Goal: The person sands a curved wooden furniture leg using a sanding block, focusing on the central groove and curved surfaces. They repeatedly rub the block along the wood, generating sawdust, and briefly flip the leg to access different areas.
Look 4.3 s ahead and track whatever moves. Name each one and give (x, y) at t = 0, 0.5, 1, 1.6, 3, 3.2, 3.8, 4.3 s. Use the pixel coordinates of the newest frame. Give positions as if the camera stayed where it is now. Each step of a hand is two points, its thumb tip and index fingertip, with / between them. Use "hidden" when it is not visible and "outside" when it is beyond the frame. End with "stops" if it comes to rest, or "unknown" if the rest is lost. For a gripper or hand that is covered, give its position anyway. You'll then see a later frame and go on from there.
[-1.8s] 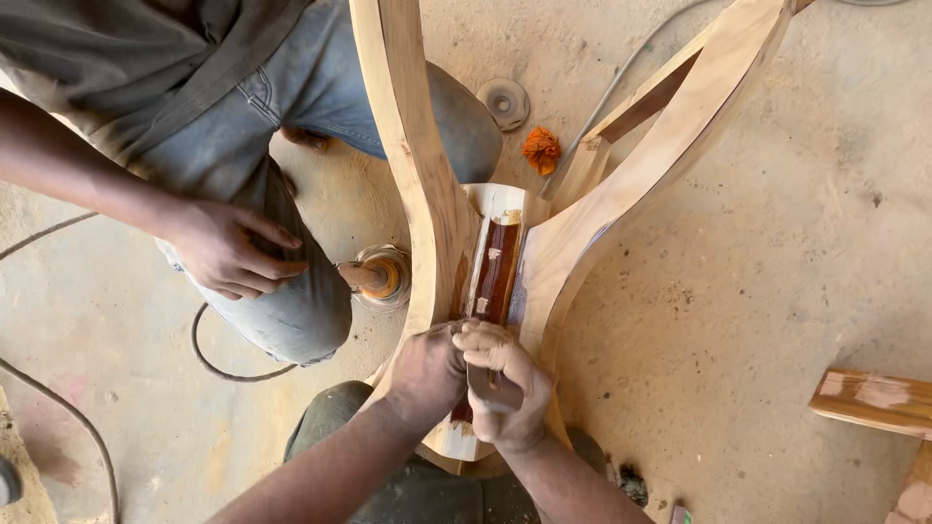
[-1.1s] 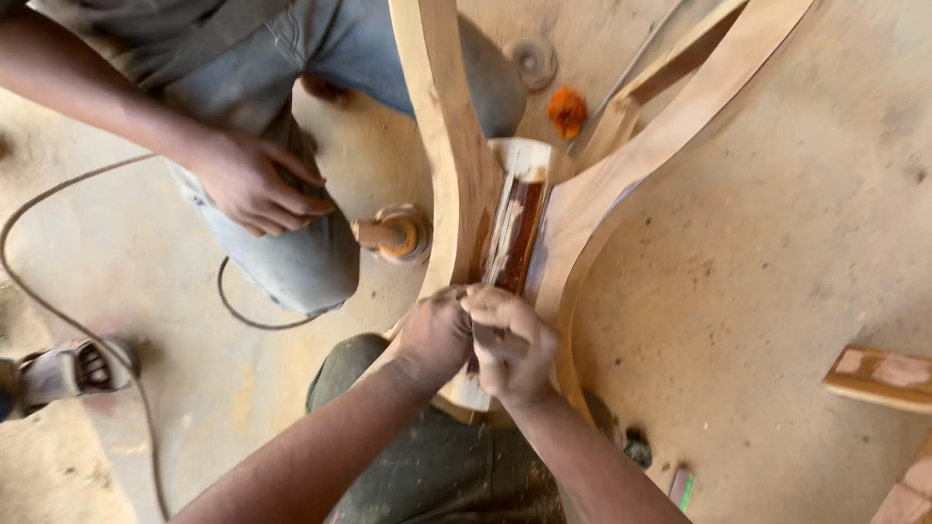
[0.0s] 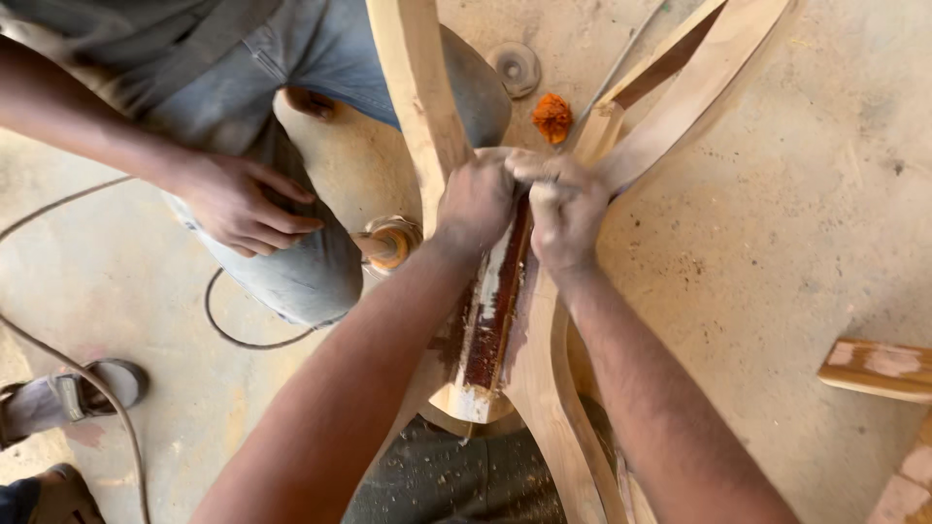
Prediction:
small flat metal scraper: (524, 186) (515, 224) (499, 310) (497, 344) (481, 398) (511, 319) (485, 389) (492, 359)
left hand: (517, 168)/(528, 156) (496, 226)/(496, 218) (478, 320)/(470, 328) (479, 329)/(480, 327) (470, 351)/(485, 326) (474, 315)/(482, 302) (479, 350)/(485, 316) (470, 335)/(473, 305)
right hand: (537, 181)/(523, 176) (521, 229)/(507, 214) (523, 284)/(502, 293) (498, 314)/(486, 316) (485, 384)/(484, 370) (496, 338)/(489, 325) (488, 377)/(482, 361) (476, 346)/(477, 338)

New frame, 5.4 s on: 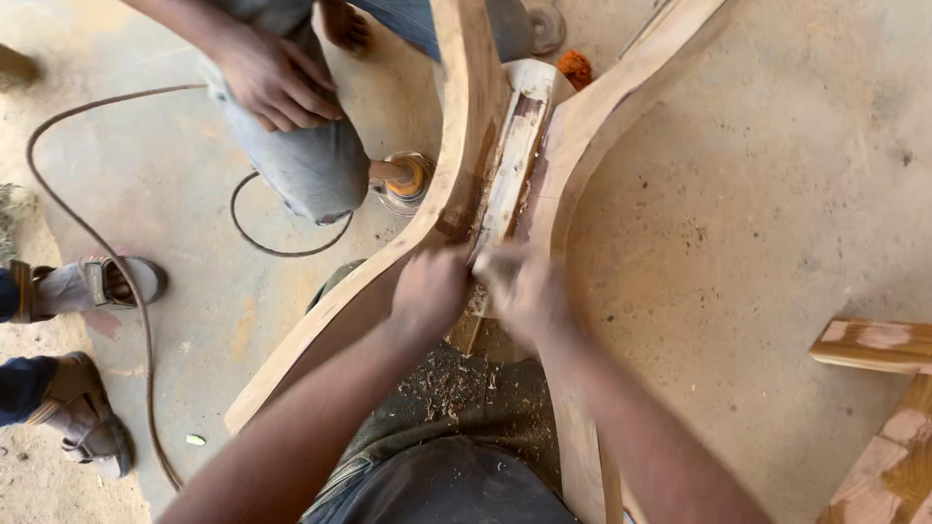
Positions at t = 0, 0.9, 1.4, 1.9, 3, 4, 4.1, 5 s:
small flat metal scraper: (492, 265) (474, 316) (502, 254) (508, 214) (525, 126) (537, 117) (554, 60) (560, 59)
left hand: (462, 270)/(475, 249) (461, 290)/(485, 267) (470, 266)/(470, 266) (482, 240)/(495, 219) (508, 131)/(512, 116) (504, 120)/(493, 129) (512, 111)/(503, 118) (526, 87)/(526, 91)
right hand: (472, 258)/(468, 253) (478, 297)/(479, 280) (480, 261)/(476, 252) (482, 232)/(482, 226) (512, 103)/(521, 109) (519, 86)/(535, 111) (516, 75)/(527, 89) (530, 71)/(543, 80)

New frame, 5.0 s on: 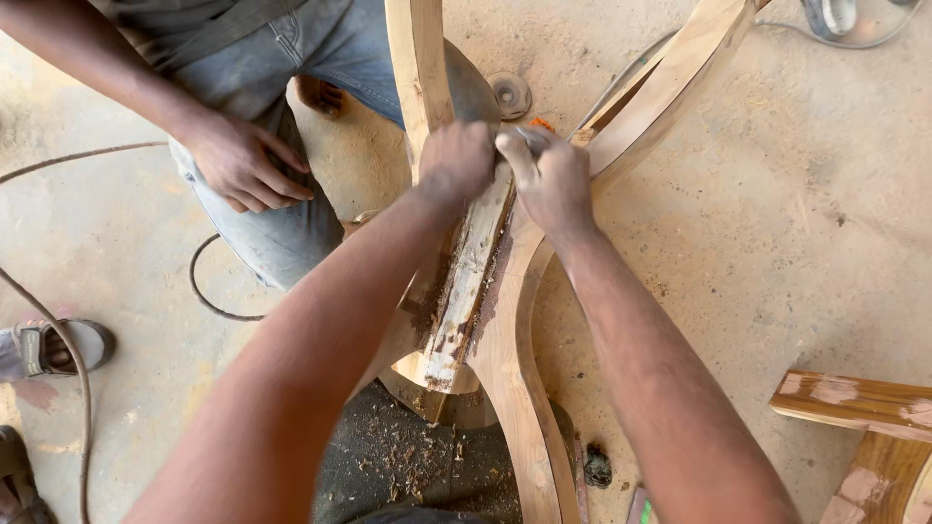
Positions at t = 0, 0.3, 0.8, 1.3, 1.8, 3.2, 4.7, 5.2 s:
small flat metal scraper: (524, 141) (465, 286) (478, 210) (466, 227) (434, 360) (520, 156) (452, 375) (448, 390)
left hand: (493, 163)/(494, 164) (455, 285)/(456, 251) (468, 206)/(473, 193) (442, 250)/(438, 248) (421, 333)/(428, 309) (497, 155)/(512, 137) (441, 332)/(462, 311) (440, 340)/(458, 324)
right hand: (497, 155)/(509, 160) (462, 250)/(464, 238) (469, 216)/(472, 207) (452, 245)/(449, 238) (430, 327)/(434, 321) (494, 173)/(500, 159) (445, 357)/(448, 332) (439, 373)/(447, 354)

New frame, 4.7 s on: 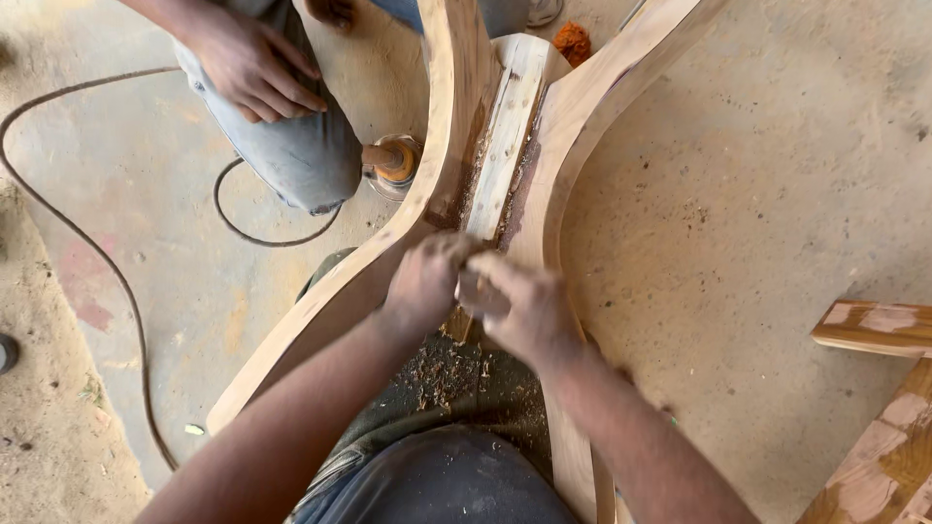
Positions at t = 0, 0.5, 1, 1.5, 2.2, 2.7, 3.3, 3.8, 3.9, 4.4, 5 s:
small flat metal scraper: (481, 293) (476, 308) (474, 292) (486, 251) (510, 254) (489, 290) (551, 79) (476, 314) (492, 242) (521, 176) (524, 45)
left hand: (468, 252)/(489, 229) (467, 261)/(485, 245) (447, 292)/(472, 270) (456, 262)/(476, 244) (485, 235)/(497, 229) (472, 256)/(488, 247) (527, 97)/(532, 91) (461, 280)/(489, 243) (458, 252)/(469, 233) (502, 192)/(504, 180) (542, 88)/(542, 60)
right hand: (473, 272)/(476, 247) (467, 289)/(474, 271) (463, 294)/(466, 285) (469, 259)/(471, 258) (497, 248)/(497, 240) (482, 285)/(480, 268) (520, 101)/(531, 110) (472, 286)/(474, 268) (489, 241)/(483, 239) (517, 163)/(523, 177) (531, 62)/(547, 36)

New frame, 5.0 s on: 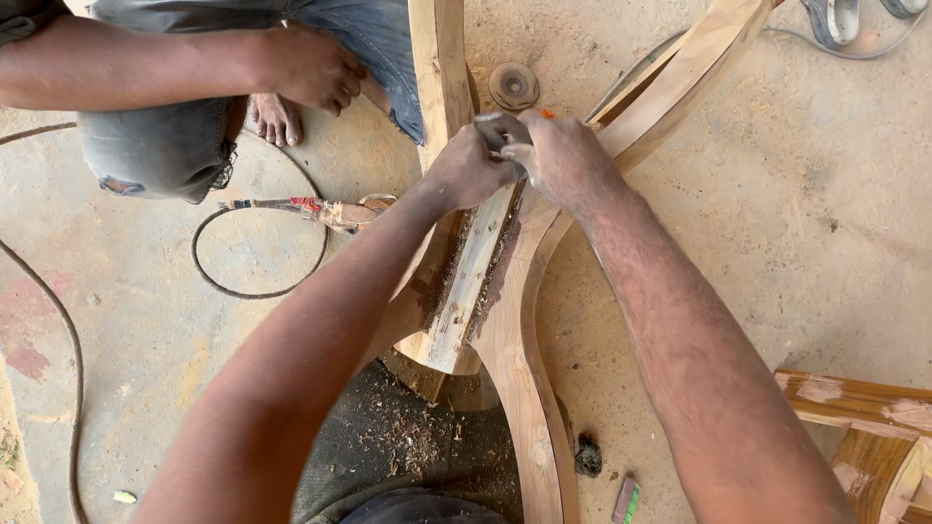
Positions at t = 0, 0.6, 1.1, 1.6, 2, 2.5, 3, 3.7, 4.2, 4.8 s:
small flat metal scraper: (502, 134) (518, 171) (459, 341) (510, 201) (487, 298) (460, 347) (473, 341) (497, 262) (510, 274) (521, 279)
left hand: (517, 172)/(518, 148) (483, 187)/(481, 176) (423, 340)/(441, 321) (483, 208)/(477, 212) (451, 292)/(460, 286) (420, 352)/(425, 338) (431, 358)/(444, 341) (457, 289)/(459, 279) (461, 306)/(464, 286) (468, 328)/(480, 303)
right hand: (508, 148)/(522, 127) (511, 187)/(524, 187) (484, 304)/(481, 303) (511, 208)/(520, 218) (496, 285)/(494, 286) (475, 320)/(472, 322) (485, 310)/(492, 314) (500, 266)/(494, 271) (509, 287)/(509, 298) (523, 280)/(521, 298)

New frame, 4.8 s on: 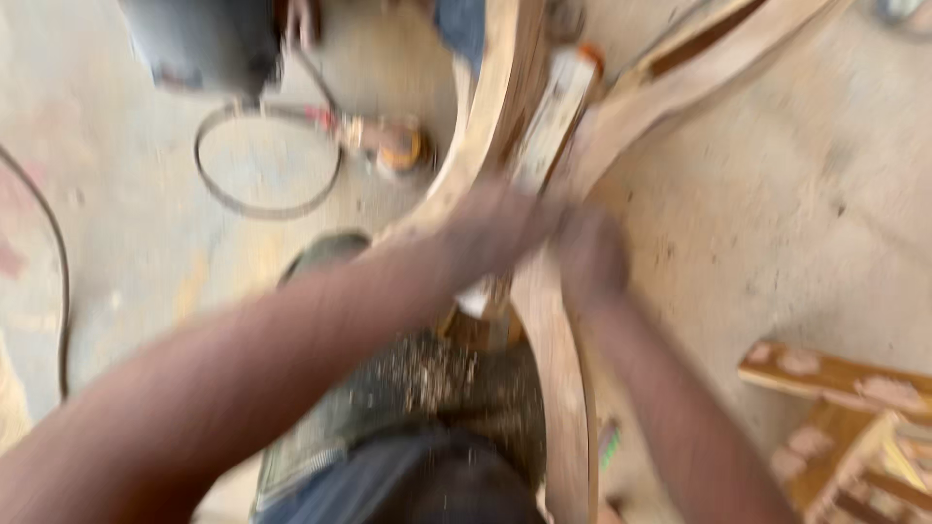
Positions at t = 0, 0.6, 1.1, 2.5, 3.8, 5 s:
small flat metal scraper: (558, 230) (575, 111) (465, 322) (507, 293) (484, 233) (462, 309)
left hand: (503, 275)/(515, 250) (565, 110)/(557, 118) (447, 327)/(435, 325) (463, 248)/(478, 238) (448, 227)/(463, 213) (428, 296)/(430, 287)
right hand: (554, 231)/(549, 249) (579, 128)/(576, 131) (488, 305)/(497, 316) (514, 280)/(509, 252) (508, 293)/(493, 272) (489, 334)/(466, 308)

